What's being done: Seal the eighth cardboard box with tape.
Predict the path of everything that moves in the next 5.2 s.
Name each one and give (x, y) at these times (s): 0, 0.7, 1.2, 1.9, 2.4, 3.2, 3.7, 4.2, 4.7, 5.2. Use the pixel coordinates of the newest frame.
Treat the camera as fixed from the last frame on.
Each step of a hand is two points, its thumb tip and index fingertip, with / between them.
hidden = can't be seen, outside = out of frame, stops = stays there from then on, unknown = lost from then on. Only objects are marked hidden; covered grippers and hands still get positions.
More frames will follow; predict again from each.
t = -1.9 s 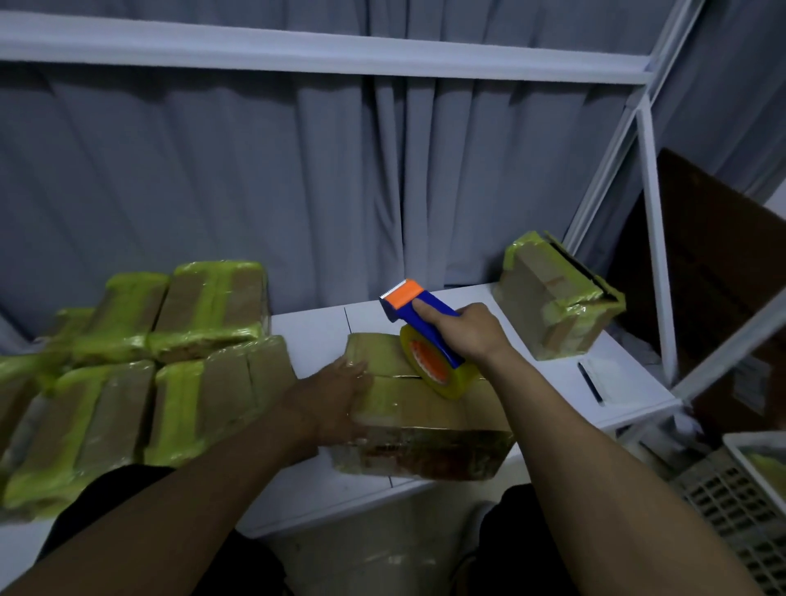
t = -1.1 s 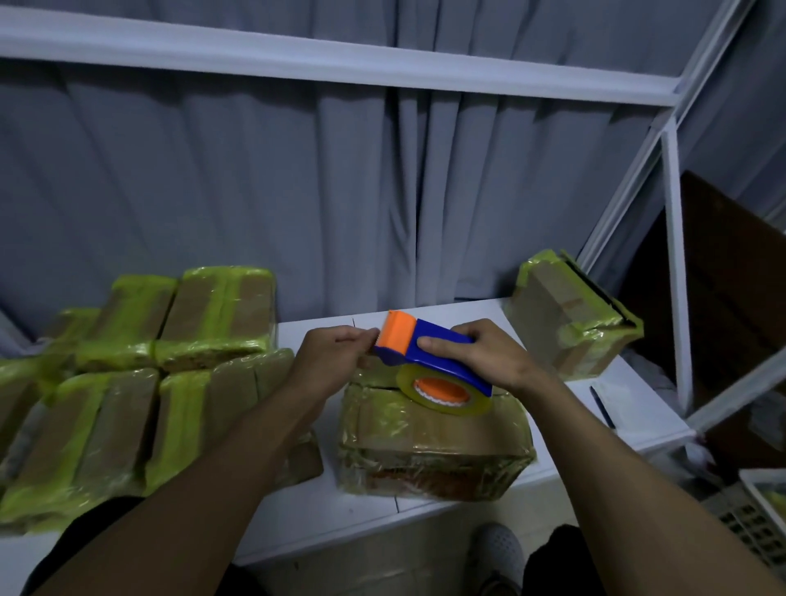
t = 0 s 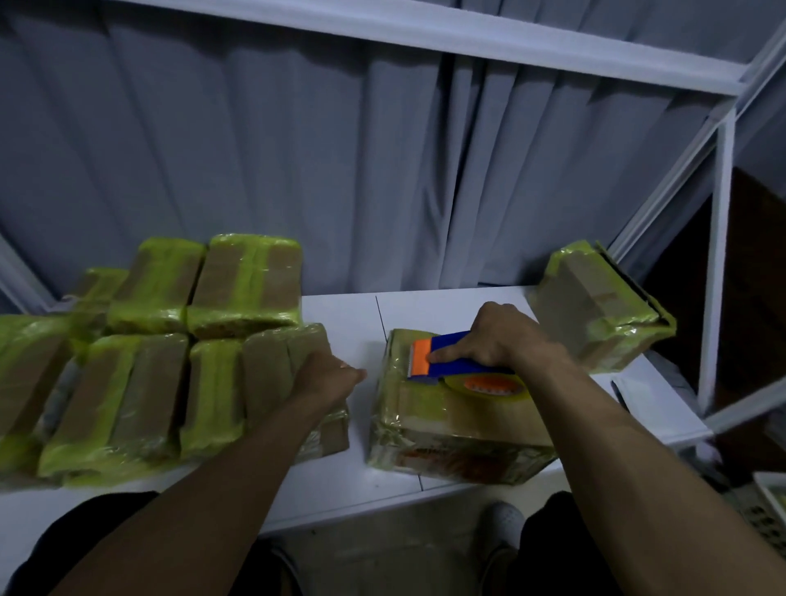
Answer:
blue and orange tape dispenser: (461, 361) (466, 364) (481, 360) (497, 361) (503, 370) (488, 365) (512, 368) (486, 361) (488, 356) (525, 369)
cardboard box with yellow tape: (462, 412) (462, 412) (476, 407) (485, 407) (487, 410) (475, 410) (474, 408) (451, 396) stops
left hand: (362, 372)/(345, 384) (392, 371)/(377, 357) (418, 374)/(414, 365) (413, 373)/(407, 358) (414, 372)/(430, 371) (445, 437)/(417, 357) (445, 436)/(413, 355) (410, 406)/(399, 335) (441, 416)/(415, 360) (445, 419)/(425, 347)
right hand: (426, 359)/(477, 343) (437, 354)/(483, 347) (464, 339)/(501, 346) (493, 342)/(515, 358) (494, 349)/(520, 358) (481, 344)/(495, 356) (508, 348)/(524, 365) (469, 343)/(498, 341) (483, 336)/(503, 343) (515, 341)/(535, 355)

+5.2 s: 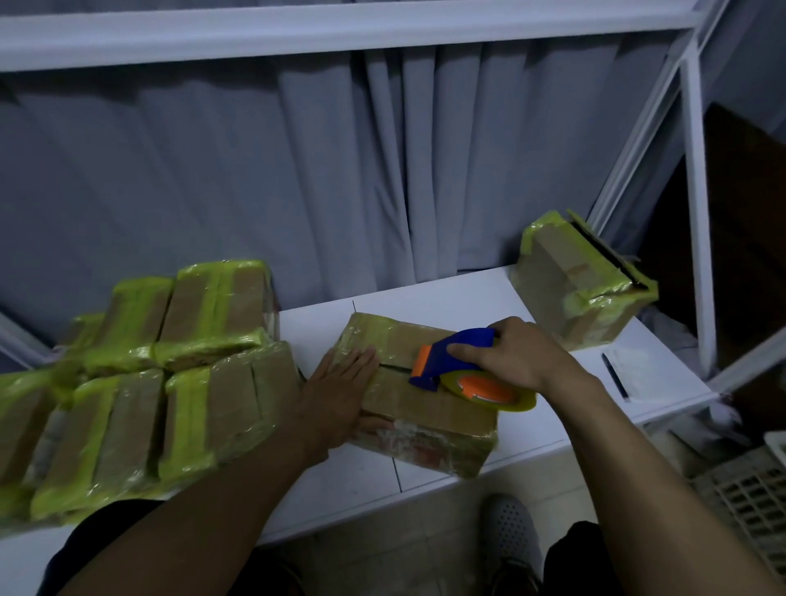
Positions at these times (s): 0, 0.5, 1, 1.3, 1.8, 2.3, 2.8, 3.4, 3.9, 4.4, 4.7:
blue and orange tape dispenser: (465, 365) (447, 361) (446, 360) (453, 361) (465, 363) (453, 355) (483, 370) (465, 372) (492, 396) (481, 403) (505, 442)
cardboard box with yellow tape: (413, 394) (397, 385) (394, 385) (394, 384) (383, 373) (376, 364) (380, 363) (376, 348) (368, 342) stops
left hand: (395, 424)/(377, 352) (386, 413)/(385, 340) (406, 414)/(393, 348) (408, 415)/(393, 347) (390, 402)/(386, 339) (411, 407)/(402, 338) (412, 412)/(401, 337) (431, 410)/(413, 332) (409, 394)/(398, 326) (415, 386)/(409, 334) (412, 394)/(412, 335)
right hand: (448, 339)/(479, 349) (422, 333)/(459, 334) (433, 333)/(465, 353) (448, 337)/(472, 357) (455, 332)/(486, 347) (443, 325)/(475, 338) (465, 346)/(497, 351) (456, 354)/(475, 366) (479, 374)/(500, 392) (466, 385)/(486, 405) (485, 415)/(506, 441)

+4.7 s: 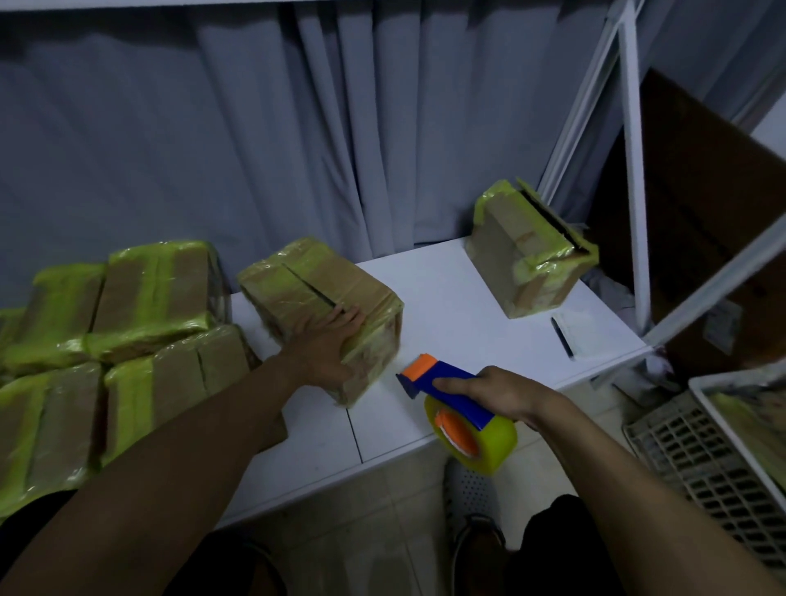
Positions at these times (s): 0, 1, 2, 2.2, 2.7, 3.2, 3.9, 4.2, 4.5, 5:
blue and orange tape dispenser: (454, 406) (408, 386) (385, 394) (372, 397) (352, 390) (341, 388) (327, 370) (324, 366) stops
left hand: (365, 367)/(364, 309) (372, 340)/(365, 312) (306, 357)/(313, 348) (296, 368)/(307, 370) (301, 372)/(304, 373) (264, 372)/(267, 367) (249, 366)/(238, 378) (259, 365)/(256, 374) (261, 372)/(261, 369) (278, 368)/(274, 344)
right hand: (434, 381)/(456, 405) (386, 379)/(420, 381) (382, 397)/(403, 401) (371, 402)/(392, 403) (356, 396)/(366, 388) (342, 389)/(357, 386) (306, 375)/(350, 348) (304, 373)/(351, 343) (303, 368)/(348, 334) (305, 369)/(348, 334)

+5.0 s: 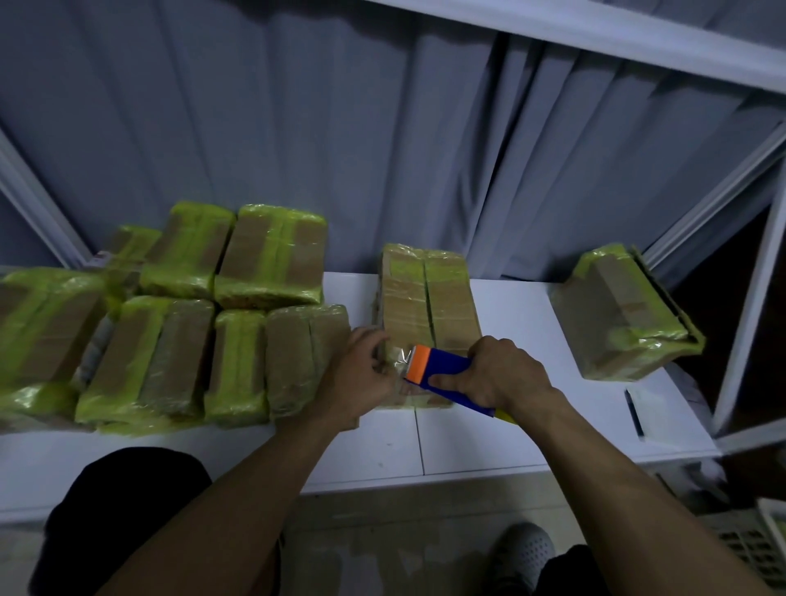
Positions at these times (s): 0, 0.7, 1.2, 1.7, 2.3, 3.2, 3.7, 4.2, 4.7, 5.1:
blue and orange tape dispenser: (448, 377) (459, 383) (500, 393) (496, 392) (517, 408) (512, 410) (554, 428) (548, 430) (558, 442) (518, 420)
cardboard box with yellow tape: (427, 321) (431, 323) (435, 333) (438, 329) (439, 334) (437, 334) (432, 331) (436, 333) (441, 335) (444, 332)
left hand: (398, 365)/(402, 342) (391, 367)/(399, 358) (389, 366)/(404, 361) (425, 397)/(437, 375) (406, 384)/(431, 371) (432, 412)/(452, 390) (414, 387)/(440, 379) (460, 386)/(455, 389) (461, 388)/(453, 389) (477, 402)/(457, 372)
right hand: (431, 377)/(468, 353) (444, 384)/(475, 370) (482, 390)/(521, 387) (477, 390)/(512, 373) (501, 404)/(535, 400) (498, 408)/(529, 399) (538, 428)/(573, 433) (536, 432)/(565, 430) (541, 441)/(575, 444) (504, 420)/(533, 413)

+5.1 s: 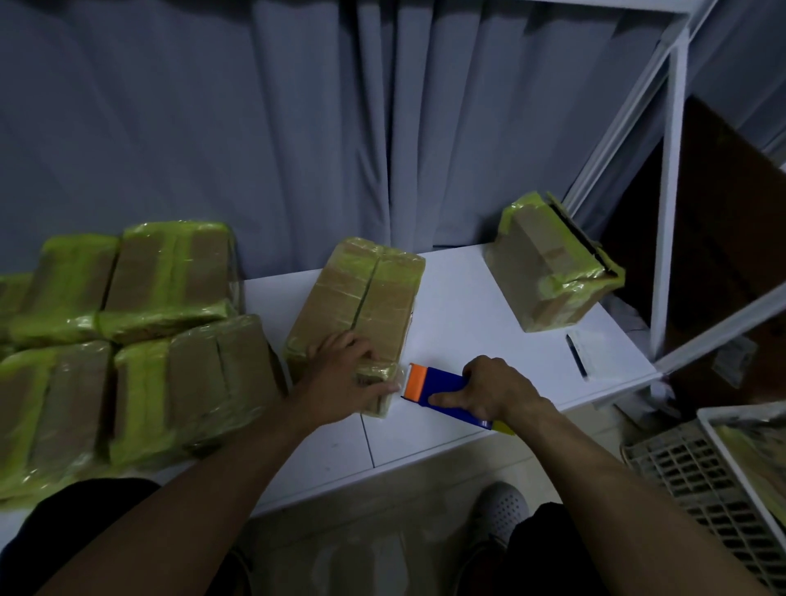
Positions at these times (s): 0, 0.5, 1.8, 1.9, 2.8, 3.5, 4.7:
blue and orange tape dispenser: (447, 393) (428, 386) (478, 344) (474, 346) (443, 372) (413, 377) (414, 360)
cardboard box with yellow tape: (355, 322) (355, 320) (393, 323) (378, 321) (383, 314) (375, 309) (375, 309)
left hand: (393, 388)/(376, 359) (393, 380)/(383, 345) (333, 336)/(338, 312) (338, 336)/(328, 303) (378, 351)/(381, 326) (350, 354)/(353, 349) (347, 362)/(351, 368)
right hand: (431, 398)/(464, 383) (419, 393)/(449, 370) (470, 338)/(502, 361) (466, 340)/(500, 363) (437, 368)/(455, 378) (414, 378)/(428, 378) (402, 362)/(438, 352)

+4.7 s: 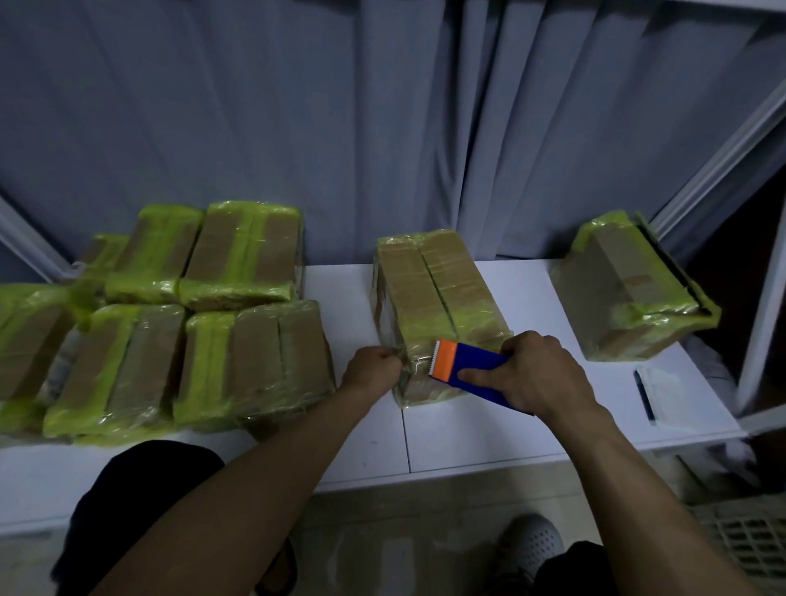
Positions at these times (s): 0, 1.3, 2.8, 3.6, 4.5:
blue and orange tape dispenser: (474, 372) (477, 371) (507, 387) (508, 383) (491, 381)
cardboard box with yellow tape: (438, 312) (443, 307) (435, 321) (432, 321) (413, 316)
left hand: (400, 362)/(404, 369) (416, 361)/(421, 351) (398, 360)/(401, 356) (431, 375)/(427, 351) (409, 374)/(426, 352)
right hand: (461, 373)/(500, 368) (466, 373)/(497, 366) (495, 389)/(536, 390) (494, 384)/(531, 376) (478, 385)/(512, 370)

